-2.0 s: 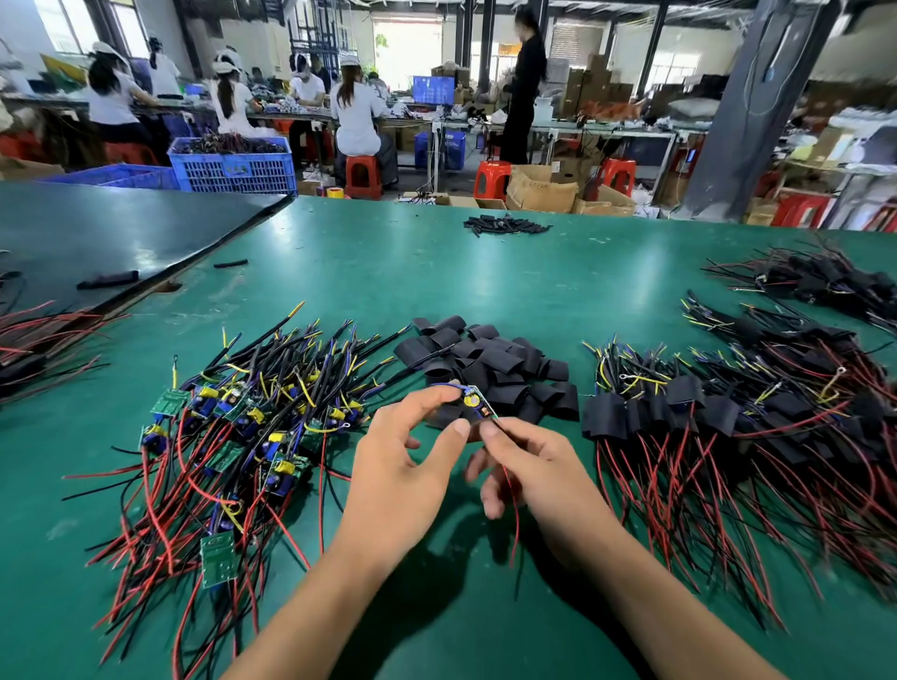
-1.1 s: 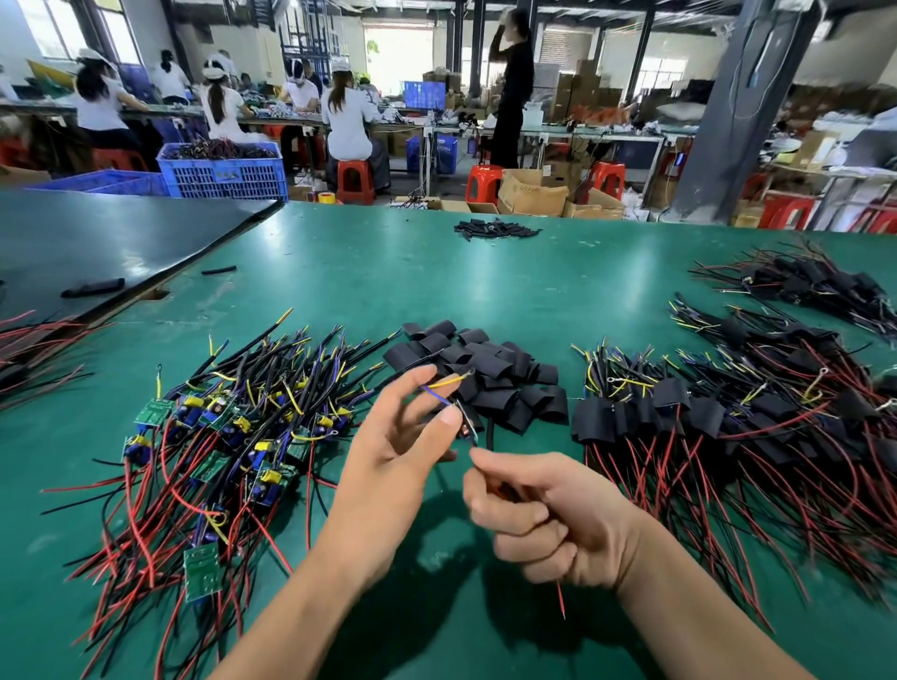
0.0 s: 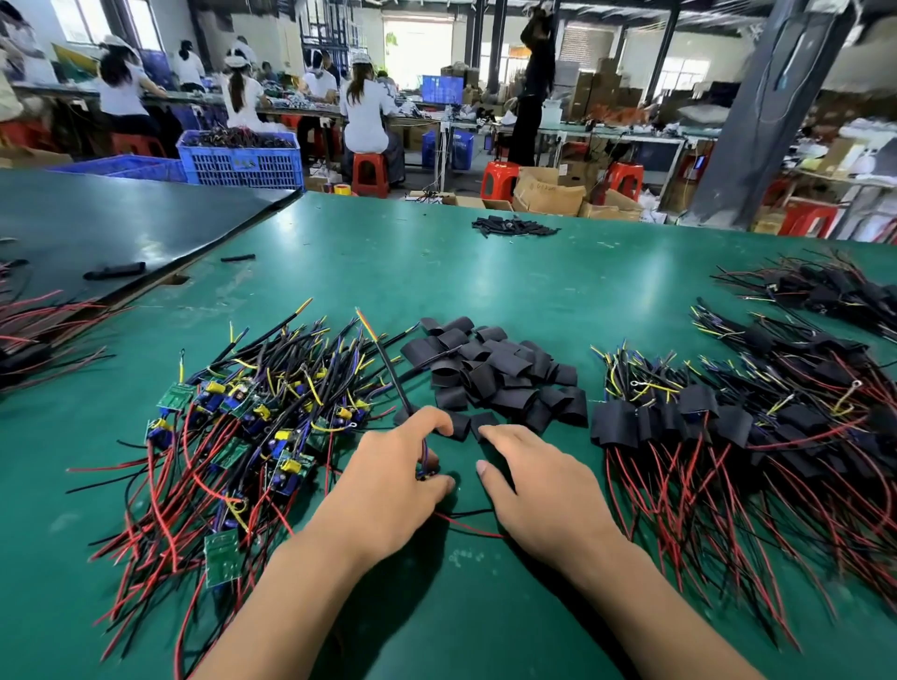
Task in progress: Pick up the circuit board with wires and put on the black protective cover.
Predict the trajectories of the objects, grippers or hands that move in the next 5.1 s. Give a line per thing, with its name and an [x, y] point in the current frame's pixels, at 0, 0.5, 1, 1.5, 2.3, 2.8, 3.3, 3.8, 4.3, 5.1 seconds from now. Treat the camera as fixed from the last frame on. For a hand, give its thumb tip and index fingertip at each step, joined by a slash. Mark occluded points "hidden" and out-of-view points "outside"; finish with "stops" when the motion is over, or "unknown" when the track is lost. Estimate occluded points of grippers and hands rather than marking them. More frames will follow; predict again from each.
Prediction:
small circuit board with wires: [423, 467] [417, 446] [400, 415] [382, 412] [385, 407] [379, 406] [383, 396] [399, 397] [423, 409] [463, 411]
black protective sleeve: [484, 422] [523, 461] [527, 456] [525, 458] [522, 439] [513, 443] [512, 441] [523, 406] [510, 414] [500, 413]
left hand: [452, 477]/[454, 432] [437, 445]/[435, 437] [409, 422]/[406, 397] [400, 414]/[390, 387] [402, 421]/[400, 386] [395, 420]/[395, 385] [401, 404]/[388, 375] [424, 410]/[407, 374] [454, 418]/[438, 391] [446, 407]/[459, 394]
right hand: [479, 456]/[478, 421] [507, 457]/[504, 432] [507, 460]/[513, 438] [501, 467]/[503, 444] [503, 452]/[507, 418] [500, 461]/[501, 416] [499, 457]/[506, 413] [513, 420]/[526, 383] [513, 420]/[532, 372] [506, 425]/[506, 400]

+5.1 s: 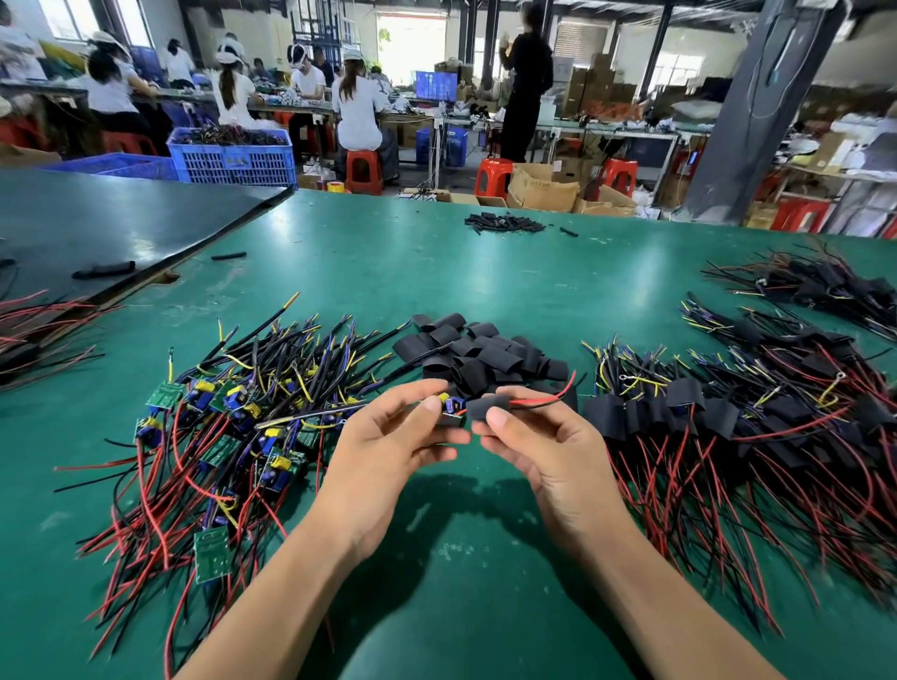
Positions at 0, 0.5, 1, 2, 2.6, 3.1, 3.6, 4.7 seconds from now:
black protective sleeve: [486, 408] [483, 404] [478, 407] [482, 408] [473, 413] [468, 413] [487, 416] [476, 409]
left hand: [433, 403]/[447, 390] [443, 402]/[449, 392] [442, 401]/[451, 393] [454, 416]/[456, 396] [444, 412]/[444, 395] [435, 397]/[436, 396] [447, 406]/[452, 430] [449, 427]/[452, 417]
right hand: [492, 420]/[493, 396] [488, 424]/[495, 401] [479, 424]/[486, 403] [496, 404]/[477, 392] [486, 417]/[488, 420] [467, 432]/[458, 428] [495, 408]/[494, 428] [490, 419]/[488, 400]

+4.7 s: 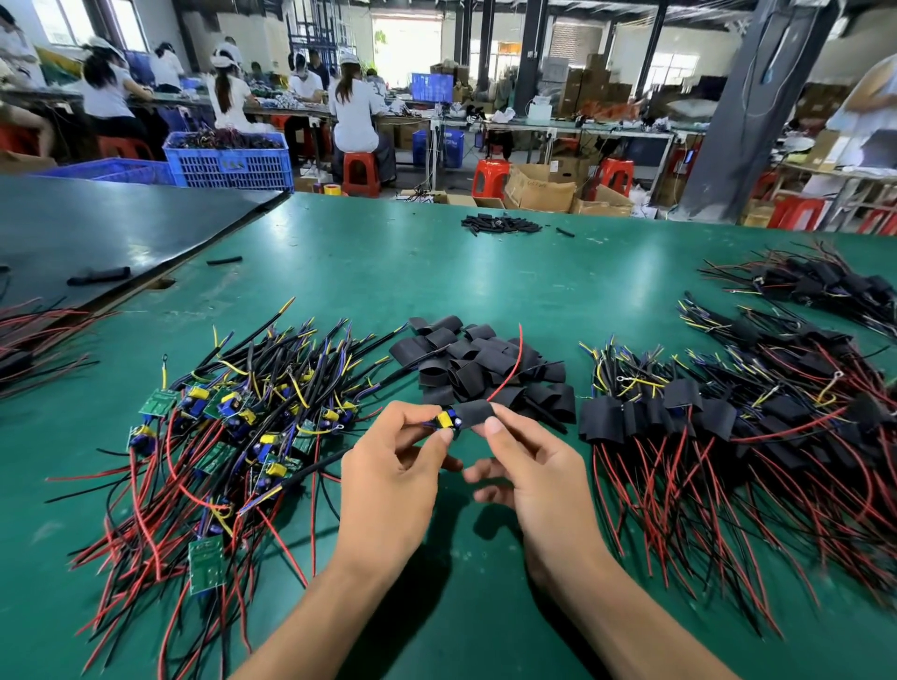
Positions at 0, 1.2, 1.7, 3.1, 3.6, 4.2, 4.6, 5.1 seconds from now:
small circuit board with wires: [448, 419] [446, 422] [453, 421] [464, 432] [467, 437] [470, 432] [462, 429] [469, 433]
black protective sleeve: [472, 414] [471, 427] [478, 425] [485, 418] [485, 423] stops
left hand: [445, 432]/[448, 422] [438, 431]/[442, 414] [445, 430]/[447, 415] [458, 433]/[449, 429] [464, 448]/[455, 442] [462, 449]/[468, 438] [465, 438]/[451, 443] [463, 441]/[468, 437]
right hand: [486, 423]/[484, 404] [471, 434]/[462, 430] [477, 429]/[473, 428] [500, 412]/[487, 402] [498, 407]/[477, 400] [505, 406]/[485, 403] [500, 407]/[477, 398] [499, 412]/[471, 414]

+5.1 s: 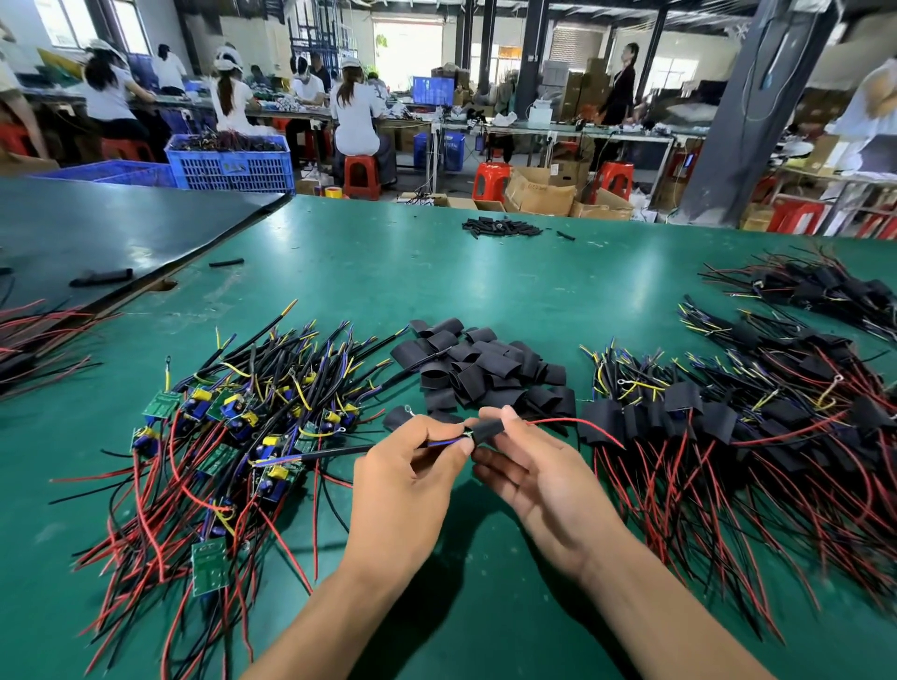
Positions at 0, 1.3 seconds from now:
left hand: [465, 443]/[470, 439] [458, 430]/[438, 389]
right hand: [500, 415]/[472, 416] [493, 426]/[485, 437]

